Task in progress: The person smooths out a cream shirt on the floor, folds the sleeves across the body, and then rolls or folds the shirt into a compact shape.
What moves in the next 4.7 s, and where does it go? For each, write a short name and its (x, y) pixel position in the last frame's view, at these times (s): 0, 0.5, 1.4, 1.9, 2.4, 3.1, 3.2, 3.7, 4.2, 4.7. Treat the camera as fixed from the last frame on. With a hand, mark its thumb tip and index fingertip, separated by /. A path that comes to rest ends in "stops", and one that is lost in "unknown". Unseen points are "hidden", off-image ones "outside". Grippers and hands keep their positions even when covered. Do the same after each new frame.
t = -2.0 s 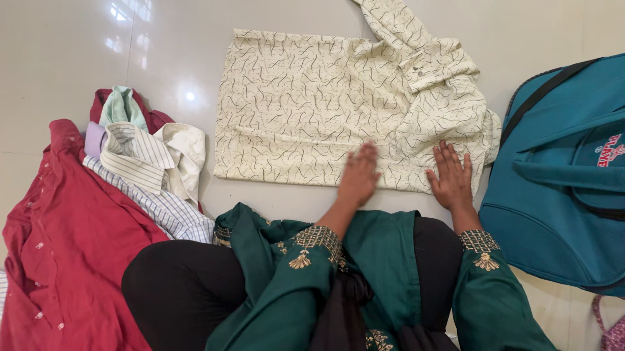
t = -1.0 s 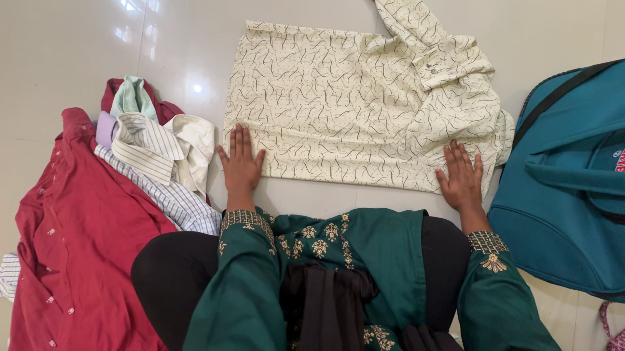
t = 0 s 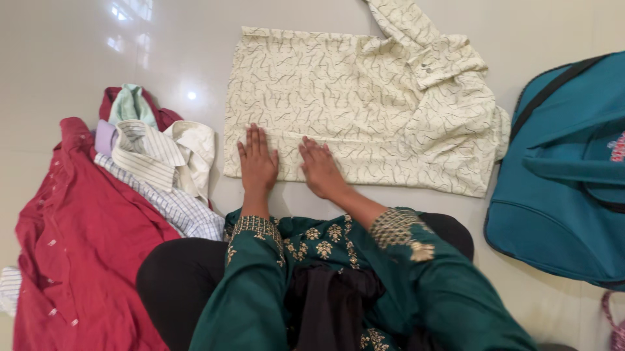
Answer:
right hand: (303, 166)/(302, 145) (291, 175)/(295, 145) (279, 172)/(282, 140) (354, 175)/(354, 142) (432, 166)/(445, 138) (469, 149)/(474, 154) (467, 149)/(472, 155) (469, 153)/(475, 159) (463, 162)/(475, 155) (446, 169)/(463, 150)

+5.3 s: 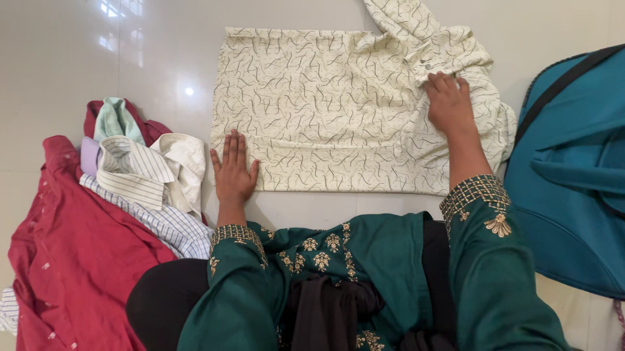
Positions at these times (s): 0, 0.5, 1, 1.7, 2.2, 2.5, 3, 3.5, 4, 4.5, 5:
cream patterned shirt: (357, 109) (358, 116) (360, 131) (365, 126) (358, 136) (362, 131) (362, 127) (362, 125) (357, 115) (359, 108) (359, 114)
left hand: (257, 161)/(241, 135) (256, 160)/(239, 135) (314, 202)/(339, 210) (346, 214)/(349, 196) (347, 229)/(357, 196) (341, 228)/(354, 199) (327, 232)/(341, 213) (347, 253)/(366, 239) (335, 228)/(341, 220) (295, 203)/(283, 192) (256, 185)/(246, 180)
right hand: (437, 98)/(425, 85) (451, 118)/(463, 93) (347, 273)/(354, 247) (435, 253)/(425, 248) (389, 208)/(385, 186) (397, 183)/(400, 160) (419, 171)/(422, 148) (406, 153)/(413, 129) (412, 162)/(428, 136) (465, 178)/(485, 167) (476, 181)/(485, 171)

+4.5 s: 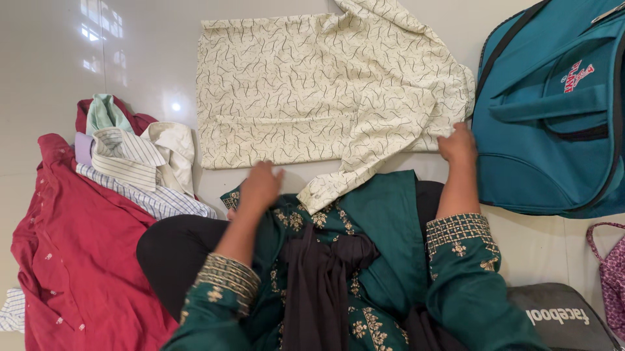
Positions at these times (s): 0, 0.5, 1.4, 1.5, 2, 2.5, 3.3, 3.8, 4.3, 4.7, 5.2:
left hand: (282, 172)/(270, 165) (244, 163)/(234, 160) (252, 162)/(246, 158) (260, 156)/(253, 154) (374, 111)/(371, 94) (379, 97)/(380, 91) (379, 96)/(385, 88) (387, 110)/(396, 89) (397, 116)/(393, 89) (324, 159)/(323, 160) (306, 179)/(305, 193)
right hand: (439, 137)/(456, 125) (451, 142)/(458, 132) (439, 128)/(444, 129) (439, 121)/(439, 122) (444, 99)/(447, 92) (449, 96)/(447, 100) (447, 97)/(449, 94) (444, 79)/(417, 89) (470, 82)/(452, 87) (350, 155)/(348, 151) (329, 192)/(326, 186)

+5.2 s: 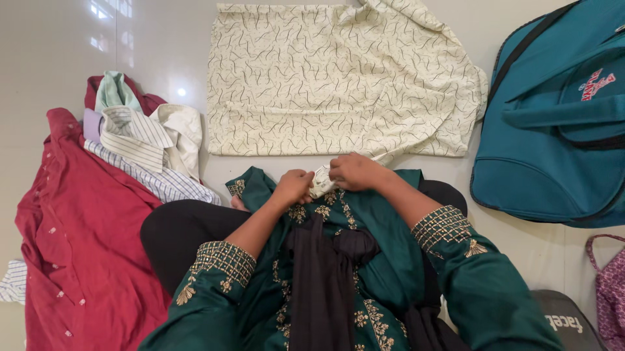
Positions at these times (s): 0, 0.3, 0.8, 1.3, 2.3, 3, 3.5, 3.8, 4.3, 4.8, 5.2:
left hand: (313, 172)/(312, 186) (296, 143)/(321, 167) (328, 122)/(336, 116) (344, 105)/(357, 102) (263, 128)/(261, 128) (256, 129)/(248, 117) (263, 128)/(249, 119) (265, 134)/(255, 118) (237, 120)/(232, 117) (235, 105)/(231, 101) (230, 102)/(227, 102)
right hand: (336, 186)/(333, 180) (342, 161)/(340, 155) (335, 193)/(337, 188) (382, 123)/(384, 105) (392, 131)/(396, 118) (406, 142)/(417, 135) (450, 122)/(448, 126) (438, 113)/(436, 126) (457, 113)/(458, 114) (456, 123)/(462, 121) (460, 122)/(465, 121)

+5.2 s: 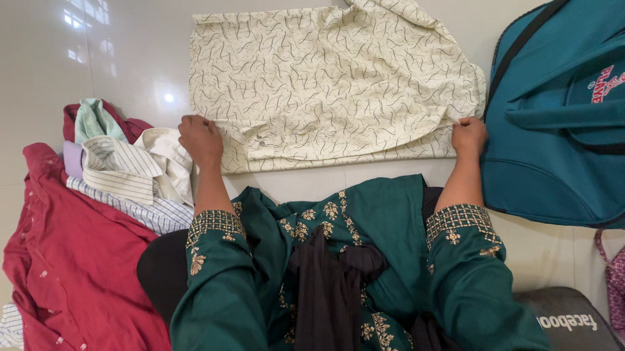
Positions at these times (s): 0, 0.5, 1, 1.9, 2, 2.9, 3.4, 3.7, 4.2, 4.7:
left hand: (211, 124)/(209, 125) (214, 132)/(212, 132) (222, 153)/(217, 155) (246, 143)/(240, 147) (242, 145)/(238, 150) (349, 95)/(349, 91) (375, 77)/(375, 66) (370, 74)/(373, 65) (391, 126)/(390, 101) (324, 144)/(330, 124)
right hand: (455, 125)/(460, 124) (454, 128)/(459, 127) (443, 143)/(442, 142) (443, 114)/(437, 112) (446, 113)/(443, 111) (443, 119)/(450, 113) (442, 121)/(445, 112) (448, 120)/(454, 110) (429, 102)/(414, 106) (404, 113)/(406, 106)

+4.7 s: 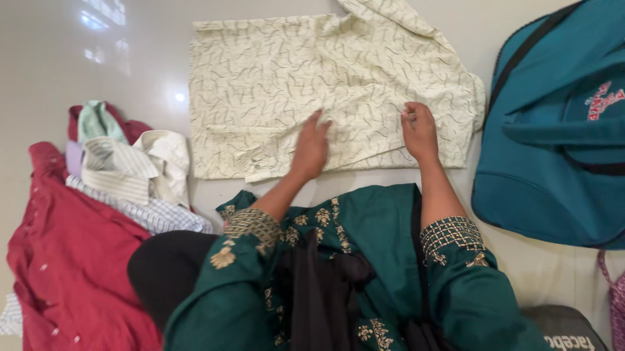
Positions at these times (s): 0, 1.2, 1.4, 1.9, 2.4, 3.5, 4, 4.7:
cream patterned shirt: (332, 95) (326, 95) (325, 95) (323, 96) (321, 90) stops
left hand: (322, 142)/(329, 123) (250, 139)/(245, 136) (245, 136)/(239, 126) (271, 152)/(271, 137) (273, 148)/(252, 127) stops
right hand: (404, 114)/(407, 107) (387, 138)/(391, 117) (386, 137)/(391, 117) (360, 127)/(357, 117) (283, 149)/(285, 124) (313, 129)/(320, 102) (361, 107)/(375, 85) (360, 107)/(375, 84)

